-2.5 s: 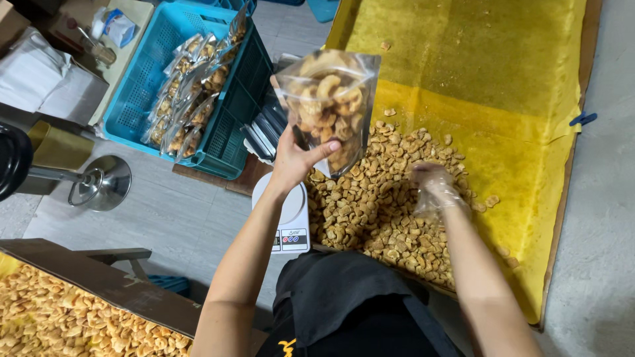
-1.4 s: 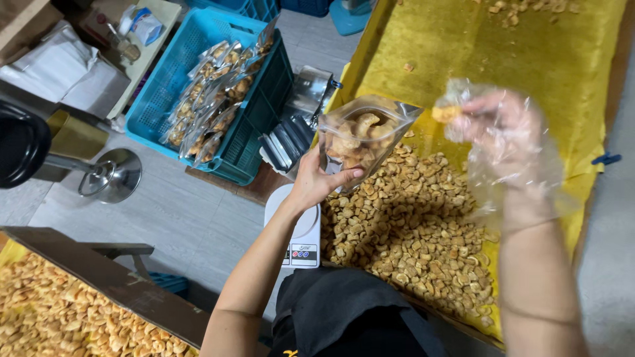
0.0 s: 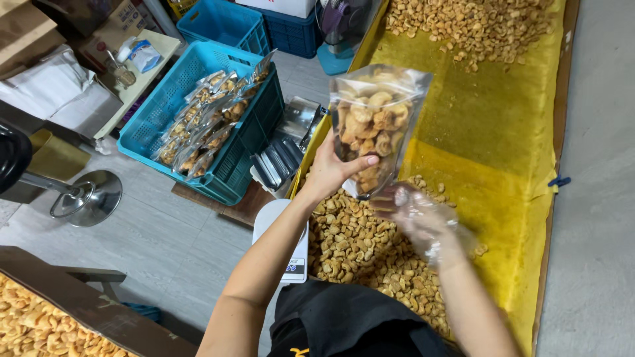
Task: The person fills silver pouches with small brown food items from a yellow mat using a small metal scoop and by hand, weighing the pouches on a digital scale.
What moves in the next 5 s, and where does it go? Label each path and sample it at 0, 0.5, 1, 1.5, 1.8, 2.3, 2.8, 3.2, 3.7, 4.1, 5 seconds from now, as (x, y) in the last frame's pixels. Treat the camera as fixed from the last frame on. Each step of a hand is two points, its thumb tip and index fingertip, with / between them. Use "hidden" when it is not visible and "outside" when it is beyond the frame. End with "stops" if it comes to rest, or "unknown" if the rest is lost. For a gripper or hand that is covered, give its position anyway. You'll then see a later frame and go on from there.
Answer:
silver pouch with clear front: (375, 127) (390, 124) (370, 131) (367, 235) (361, 243) (355, 244) (369, 243) (360, 242) (345, 228) (287, 123) (239, 85)
left hand: (376, 159)/(356, 121) (390, 127)/(389, 45) (371, 81)/(361, 77) (375, 191)/(376, 188) (366, 197)/(369, 185) (382, 188)/(378, 181) (347, 197)/(343, 194) (338, 193)/(327, 194) (337, 182)/(342, 186) (260, 105)/(274, 90) (234, 82)/(235, 68)
right hand: (410, 180)/(390, 179) (399, 167)/(380, 154) (402, 199)/(384, 182) (400, 196)/(387, 180) (388, 193)/(378, 183) (385, 194)/(376, 186) (397, 195)/(390, 194) (387, 193)/(381, 193) (382, 181)/(374, 170) (384, 163)/(369, 146) (348, 186)/(342, 182)

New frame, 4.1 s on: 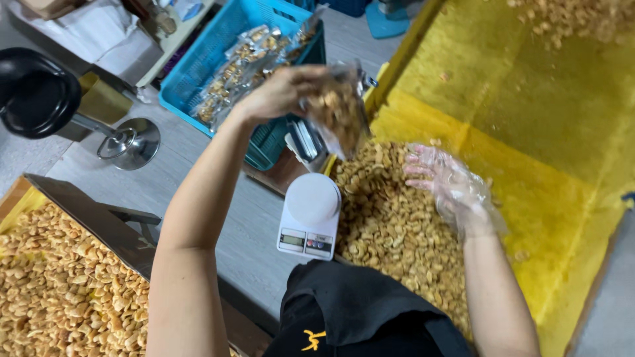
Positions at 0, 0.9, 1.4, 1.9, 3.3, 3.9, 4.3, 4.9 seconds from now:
silver pouch with clear front: (337, 109) (291, 52) (282, 52) (282, 52) (282, 52) hidden hidden hidden
silver pouch with clear front: hidden hidden hidden (300, 146) (282, 136) (411, 195) (451, 192) (449, 206)
left hand: (313, 87)/(330, 71) (285, 48)/(289, 32) (307, 73)/(304, 77) (304, 148)/(296, 143) (294, 136)/(294, 140) (404, 214)/(401, 211) (430, 212)/(436, 208) (429, 218)/(445, 213)
right hand: (436, 173)/(422, 147) (387, 182)/(381, 176) (382, 188)/(378, 186) (379, 193)/(378, 195) (419, 228)/(415, 217) (409, 212)/(402, 210) (442, 216)/(437, 220) (462, 220)/(454, 219)

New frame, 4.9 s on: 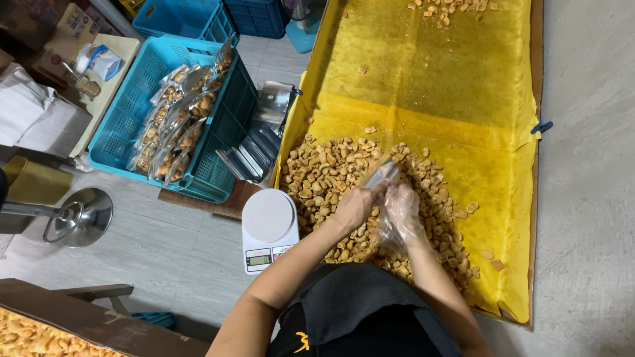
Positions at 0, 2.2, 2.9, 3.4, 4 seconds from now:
silver pouch with clear front: (381, 177) (383, 202) (383, 190) (381, 175) (378, 188)
left hand: (368, 193)/(381, 184) (332, 181)/(334, 187) (334, 176)/(332, 174) (407, 248)/(414, 243) (326, 170)/(324, 166)
right hand: (395, 185)/(388, 186) (434, 214)/(424, 201) (423, 206)/(415, 194) (393, 190)/(393, 183) (428, 200)/(414, 196)

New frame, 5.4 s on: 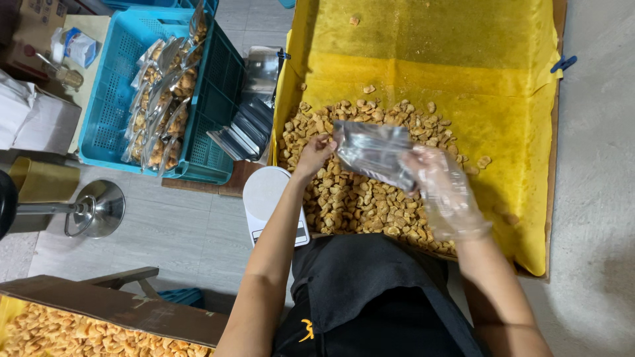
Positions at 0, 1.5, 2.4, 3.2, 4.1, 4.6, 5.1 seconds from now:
silver pouch with clear front: (374, 154) (338, 139) (380, 152) (368, 146) (351, 155) (368, 157) (371, 158)
left hand: (337, 143)/(329, 138) (325, 158)/(336, 121) (383, 165)/(375, 120) (370, 162)/(363, 121) (351, 175)/(345, 133) (375, 172)/(369, 136) (372, 170)/(368, 134)
right hand: (435, 163)/(412, 153) (394, 201)/(377, 172) (396, 111)/(398, 104) (407, 135)/(407, 118) (385, 200)/(377, 185) (411, 136)/(389, 120) (397, 127)/(378, 120)

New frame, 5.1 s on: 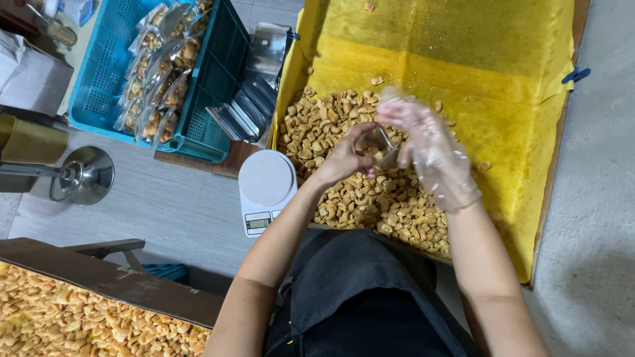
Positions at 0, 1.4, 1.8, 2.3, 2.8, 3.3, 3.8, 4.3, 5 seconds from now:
silver pouch with clear front: (376, 149) (383, 144) (383, 142) (382, 143) (385, 139) (368, 139) (378, 140) (386, 143) (385, 145)
handful of brown food pieces: hidden (422, 128) (395, 137) hidden hidden hidden hidden hidden hidden
left hand: (375, 162)/(376, 124) (386, 160)/(384, 122) (385, 158)/(387, 119) (375, 156)/(384, 124) (374, 152)/(383, 121) (359, 154)/(368, 124) (369, 156)/(378, 123) (385, 158)/(392, 122) (374, 155)/(386, 122)
right hand: (409, 119)/(390, 109) (442, 116)/(423, 105) (415, 106)/(399, 104) (400, 112)/(386, 107) (430, 122)/(415, 115) (467, 163)/(484, 159) (423, 165)/(426, 154) (400, 135)/(392, 117) (490, 126)/(448, 95)

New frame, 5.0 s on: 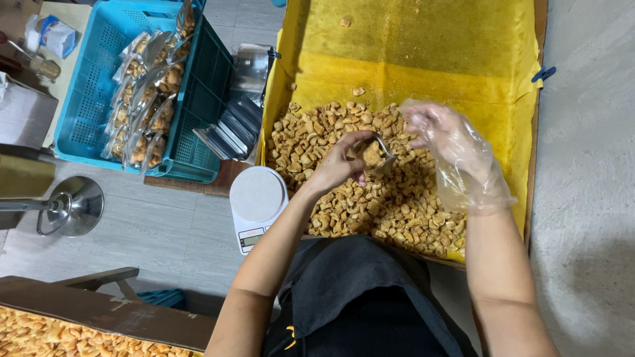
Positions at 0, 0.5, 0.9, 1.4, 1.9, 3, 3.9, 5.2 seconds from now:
silver pouch with clear front: (371, 157) (359, 153) (361, 154) (367, 155) (361, 162) (270, 177) (226, 188) (222, 188)
left hand: (362, 166)/(370, 134) (352, 166)/(358, 136) (354, 165)/(360, 135) (359, 165)/(367, 136) (352, 175)/(365, 146) (255, 189)/(256, 159) (191, 183)/(200, 175) (198, 203)/(172, 180)
right hand: (464, 135)/(424, 108) (392, 200)/(403, 178) (398, 199)/(402, 189) (377, 152)/(368, 134) (383, 148)/(373, 130) (374, 166)/(372, 156) (356, 170)/(355, 161) (356, 208)/(351, 180)

